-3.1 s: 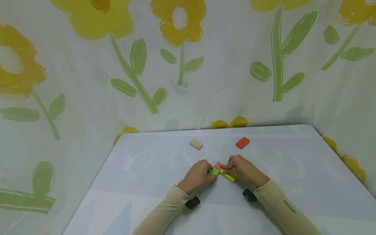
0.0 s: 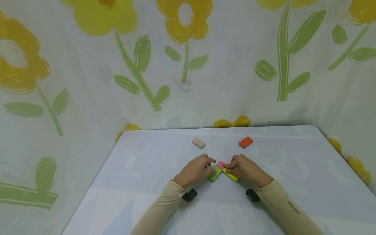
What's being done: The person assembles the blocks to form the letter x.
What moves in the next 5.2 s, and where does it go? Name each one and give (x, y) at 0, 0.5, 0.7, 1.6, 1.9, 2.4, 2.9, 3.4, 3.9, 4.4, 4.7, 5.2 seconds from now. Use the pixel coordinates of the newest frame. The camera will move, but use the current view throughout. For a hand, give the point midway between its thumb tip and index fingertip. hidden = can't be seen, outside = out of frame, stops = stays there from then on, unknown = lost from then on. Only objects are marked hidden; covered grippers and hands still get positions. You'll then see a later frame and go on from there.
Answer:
right hand: (225, 171) (225, 171) (225, 171) (224, 168) (228, 163) (243, 153) (249, 147) (253, 145) (254, 142) (252, 142) stops

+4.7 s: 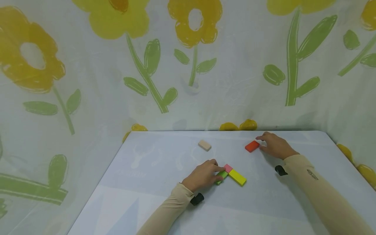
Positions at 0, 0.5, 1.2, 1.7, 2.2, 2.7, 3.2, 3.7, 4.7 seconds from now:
red rectangular block: (252, 146) (252, 146) (252, 146) (251, 146) (252, 147) (252, 148) (252, 149) (252, 151) (247, 155)
right hand: (258, 145) (256, 144) (254, 147) (254, 148) (254, 148) (255, 149) (256, 150) (256, 152) (250, 157)

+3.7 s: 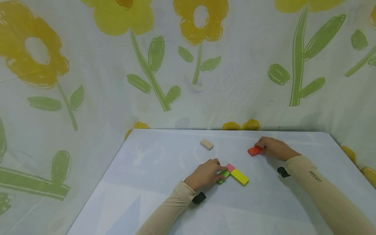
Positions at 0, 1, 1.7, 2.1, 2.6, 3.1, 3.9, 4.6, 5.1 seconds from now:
red rectangular block: (255, 151) (250, 155) (247, 157) (246, 158) (243, 159) (241, 160) (239, 161) stops
right hand: (258, 152) (253, 157) (250, 159) (249, 159) (246, 161) (243, 161) (241, 162) unknown

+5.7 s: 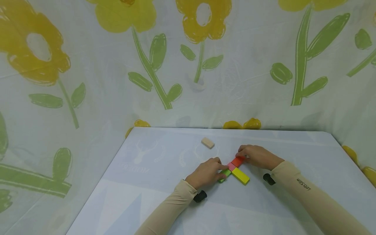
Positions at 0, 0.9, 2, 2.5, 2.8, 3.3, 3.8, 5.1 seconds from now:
right hand: (240, 161) (239, 162) (239, 162) (239, 160) (239, 159) (239, 160) (238, 164) (234, 170)

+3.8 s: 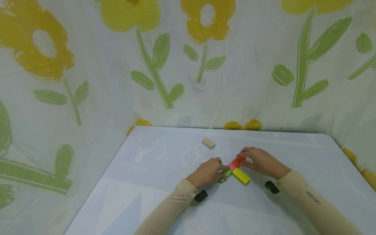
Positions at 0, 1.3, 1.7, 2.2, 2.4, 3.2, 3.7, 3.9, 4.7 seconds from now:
left hand: (227, 175) (227, 175) (227, 174) (227, 175) (227, 175) (227, 175) (228, 175) (228, 175) (218, 156)
right hand: (239, 164) (235, 170) (235, 171) (235, 172) stops

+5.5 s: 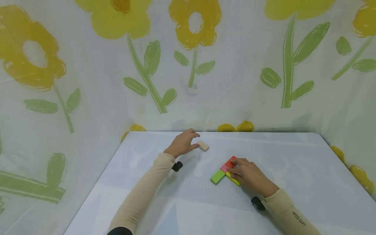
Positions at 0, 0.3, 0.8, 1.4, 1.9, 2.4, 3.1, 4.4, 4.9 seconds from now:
beige wooden block: (203, 146) (203, 146) (203, 146) (203, 146) (204, 146) (205, 147) (205, 151) (213, 158) (214, 160)
left hand: (198, 142) (198, 142) (199, 144) (199, 147) (203, 149) (203, 150) (203, 153) (211, 160) (212, 161)

